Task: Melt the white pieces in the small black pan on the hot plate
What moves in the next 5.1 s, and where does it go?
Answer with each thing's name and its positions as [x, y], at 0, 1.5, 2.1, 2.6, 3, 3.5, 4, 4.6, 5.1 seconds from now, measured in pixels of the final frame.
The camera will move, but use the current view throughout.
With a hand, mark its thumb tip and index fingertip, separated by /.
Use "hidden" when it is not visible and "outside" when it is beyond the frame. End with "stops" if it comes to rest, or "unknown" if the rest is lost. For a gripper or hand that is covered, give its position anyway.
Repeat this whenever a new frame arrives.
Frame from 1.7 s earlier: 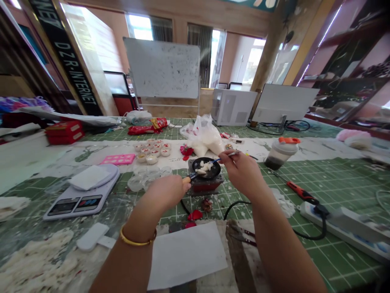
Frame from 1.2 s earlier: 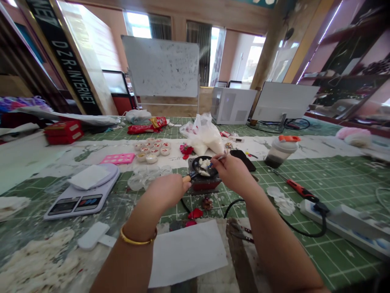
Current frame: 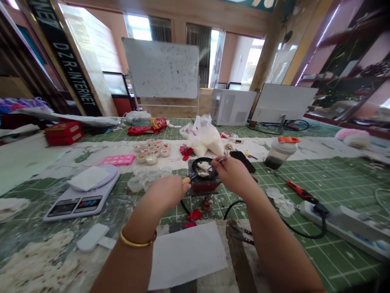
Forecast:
thin metal stirring tool: [216, 163] [222, 158] [220, 158] [223, 159] [219, 161] [219, 162] [220, 162] [218, 161] [221, 161]

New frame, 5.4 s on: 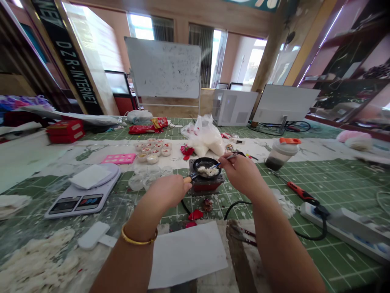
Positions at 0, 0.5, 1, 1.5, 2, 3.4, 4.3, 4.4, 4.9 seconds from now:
thin metal stirring tool: [225, 160] [219, 161] [215, 163] [220, 162] [219, 161] [216, 163] [213, 164] [215, 165] [219, 160]
right hand: [220, 159]/[219, 163] [218, 161]/[218, 165] [217, 162]/[215, 168] [217, 161]/[216, 165] [220, 159]/[217, 162] [217, 162]/[215, 167] [215, 163]/[213, 168] [215, 162]/[214, 167] [219, 159]/[217, 163]

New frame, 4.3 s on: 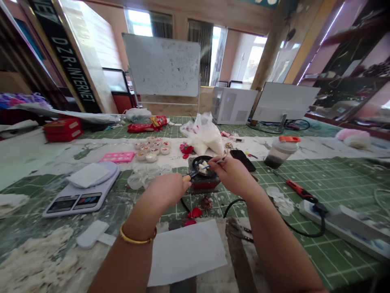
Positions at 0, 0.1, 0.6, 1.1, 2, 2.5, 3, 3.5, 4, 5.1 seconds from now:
thin metal stirring tool: [213, 164] [215, 164] [219, 159] [224, 157] [223, 158] [220, 159] [214, 163] [218, 160] [215, 163] [222, 158]
right hand: [215, 162]/[213, 167] [215, 161]/[214, 167] [219, 158]/[217, 162] [223, 158]/[220, 162] [220, 158]/[218, 162] [219, 159]/[216, 163] [214, 162]/[212, 166] [216, 160]/[214, 164] [215, 162]/[213, 166] [219, 159]/[218, 162]

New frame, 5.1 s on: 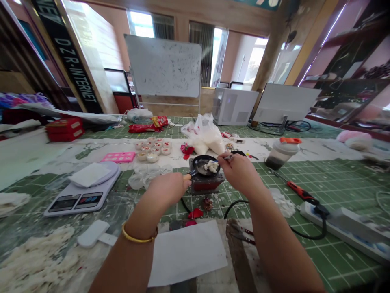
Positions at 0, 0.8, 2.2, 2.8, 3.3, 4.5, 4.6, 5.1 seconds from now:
thin metal stirring tool: [222, 159] [214, 162] [223, 159] [216, 163] stops

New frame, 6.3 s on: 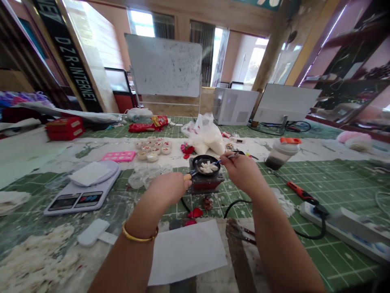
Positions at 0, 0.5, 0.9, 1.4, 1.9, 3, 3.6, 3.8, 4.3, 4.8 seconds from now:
thin metal stirring tool: [224, 158] [223, 158] [226, 158] [219, 160] [222, 159] [213, 160] [214, 161] [209, 163] [215, 161] [216, 159]
right hand: [222, 159]/[219, 162] [223, 159]/[221, 164] [223, 157]/[220, 162] [219, 160]/[218, 165] [220, 158]/[217, 163] [212, 160]/[210, 163] [217, 157]/[216, 158] [216, 160]/[214, 160] [218, 157]/[215, 160] [219, 158]/[217, 161]

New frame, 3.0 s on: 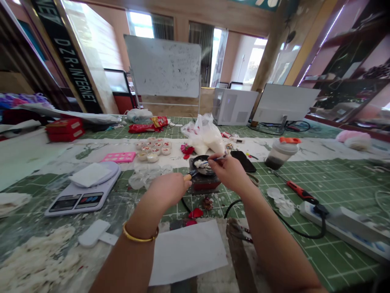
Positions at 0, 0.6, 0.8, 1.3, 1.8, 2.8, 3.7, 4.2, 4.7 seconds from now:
right hand: [212, 160]/[210, 163] [217, 158]/[216, 158] [216, 160]/[214, 160] [218, 157]/[215, 160] [219, 158]/[217, 161] [219, 160]/[216, 163] [219, 160]/[215, 164] [222, 157]/[219, 161] [220, 161]/[216, 165]

